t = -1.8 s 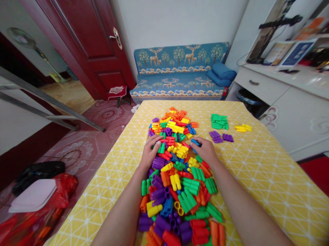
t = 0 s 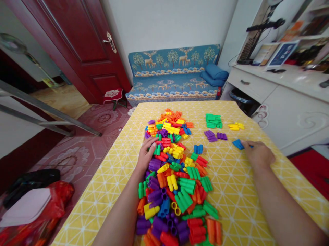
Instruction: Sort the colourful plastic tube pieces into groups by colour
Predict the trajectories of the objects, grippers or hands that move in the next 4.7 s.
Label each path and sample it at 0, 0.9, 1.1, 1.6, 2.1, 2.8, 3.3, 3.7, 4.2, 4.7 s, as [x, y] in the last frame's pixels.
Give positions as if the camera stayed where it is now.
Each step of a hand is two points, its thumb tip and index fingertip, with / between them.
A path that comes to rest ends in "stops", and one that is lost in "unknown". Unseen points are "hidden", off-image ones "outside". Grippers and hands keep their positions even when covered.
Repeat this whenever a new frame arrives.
bunch of blue tube pieces: [240, 144] [247, 138] [247, 138] [239, 136] [244, 138] [244, 138] [244, 138] [237, 135] [242, 144] [249, 147]
blue tube piece: [198, 149] [198, 149] [198, 149] [198, 149] [198, 149] [197, 150] [237, 143] [236, 142] [241, 147] [248, 153]
right hand: [242, 141]/[243, 143] [251, 138]/[260, 133] [251, 137]/[258, 131] [233, 136]/[234, 132] [205, 140]/[207, 131] [202, 150]/[194, 144] [239, 141]/[240, 137] [230, 138]/[234, 133] [236, 142]/[236, 140] [188, 153]/[187, 148]

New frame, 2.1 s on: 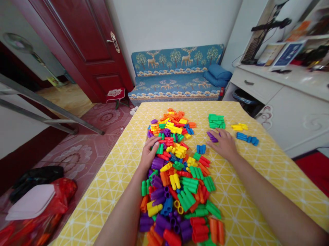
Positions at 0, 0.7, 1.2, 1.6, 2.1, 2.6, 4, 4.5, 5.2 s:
bunch of blue tube pieces: [247, 139] [247, 139] [247, 139] [240, 136] [245, 145] [253, 148] stops
blue tube piece: [201, 149] [200, 150] [241, 144] [239, 143] [245, 148] [251, 153] stops
right hand: [208, 141]/[209, 132] [205, 150]/[197, 144] [242, 142]/[243, 138] [233, 139]/[237, 133] [239, 143]/[239, 141] [191, 153]/[189, 148] [197, 162]/[194, 161] [198, 157]/[198, 156] [197, 157]/[194, 152]

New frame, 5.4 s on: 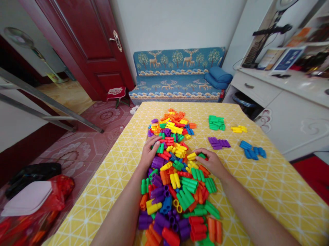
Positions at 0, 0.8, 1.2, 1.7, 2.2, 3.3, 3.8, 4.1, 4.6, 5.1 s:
yellow tube piece: [192, 156] [191, 156] [191, 156] [191, 156] [191, 156] [200, 146] [241, 128] [244, 130] [245, 135] [245, 135]
green tube piece: [202, 156] [202, 156] [202, 156] [202, 156] [202, 156] [202, 156] [202, 156] [202, 156] [202, 156] [208, 151]
red tube piece: [205, 162] [205, 162] [205, 162] [205, 162] [205, 162] [205, 162] [205, 162] [205, 162] [206, 160] [199, 150]
right hand: [196, 157]/[194, 153] [196, 157]/[194, 154] [196, 157]/[193, 154] [196, 157]/[193, 154] [196, 157]/[193, 154] [203, 150]/[204, 147] [240, 131]/[241, 129] [241, 131]/[243, 129] [201, 158]/[203, 151] [204, 150]/[202, 147]

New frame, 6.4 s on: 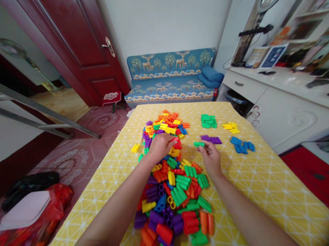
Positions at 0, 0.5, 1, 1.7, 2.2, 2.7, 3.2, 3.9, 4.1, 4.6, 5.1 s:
green tube piece: [199, 144] [190, 142] stops
red tube piece: hidden hidden hidden [184, 155] [201, 151] [217, 156] stops
red tube piece: hidden hidden hidden hidden hidden hidden hidden hidden hidden [176, 172] [214, 150]
left hand: [177, 141]/[176, 140] [166, 149]/[167, 142] [165, 148]/[166, 140] [163, 147]/[164, 139] stops
right hand: [199, 146]/[199, 142] [186, 155]/[182, 145] [184, 156]/[180, 151] [184, 157]/[181, 154] [202, 150]/[200, 148] [212, 157]/[213, 154] [197, 168]/[192, 163] [193, 169]/[189, 165] [181, 174]/[176, 164] [178, 173]/[178, 172] [218, 147]/[213, 143]

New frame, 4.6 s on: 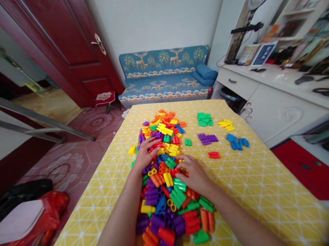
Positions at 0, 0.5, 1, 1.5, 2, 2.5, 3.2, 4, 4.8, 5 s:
red tube piece: [175, 172] [211, 148] hidden hidden hidden [215, 152] [214, 152] [229, 172] stops
bunch of green tube pieces: [205, 120] [205, 120] [205, 120] [205, 120] [205, 120] [205, 120] [205, 120] [205, 120] [197, 113] [196, 113]
right hand: [177, 174]/[177, 172] [215, 145]/[210, 141] [206, 152]/[204, 150] [206, 151]/[203, 149] [202, 152]/[201, 144] [210, 149]/[208, 149] [209, 149]/[208, 150] [212, 127]/[216, 123] [195, 117]/[200, 115] [194, 119]/[196, 114]

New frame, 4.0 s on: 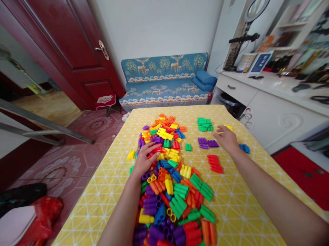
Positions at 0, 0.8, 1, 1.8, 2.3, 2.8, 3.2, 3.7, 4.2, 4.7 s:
bunch of blue tube pieces: [244, 148] [244, 148] [244, 148] [244, 148] [244, 148] [239, 150] [252, 156] [262, 161] stops
red tube piece: [216, 167] [216, 167] [216, 167] [216, 167] [232, 183] [235, 191] stops
bunch of green tube pieces: [205, 124] [197, 118] stops
right hand: [212, 132]/[216, 128] [195, 121]/[200, 120] [194, 123]/[196, 119] [201, 147]/[200, 143] [221, 178]/[221, 179] [236, 150]/[233, 146] [240, 156]/[239, 150] [201, 150]/[196, 143] [220, 141]/[220, 135] unknown

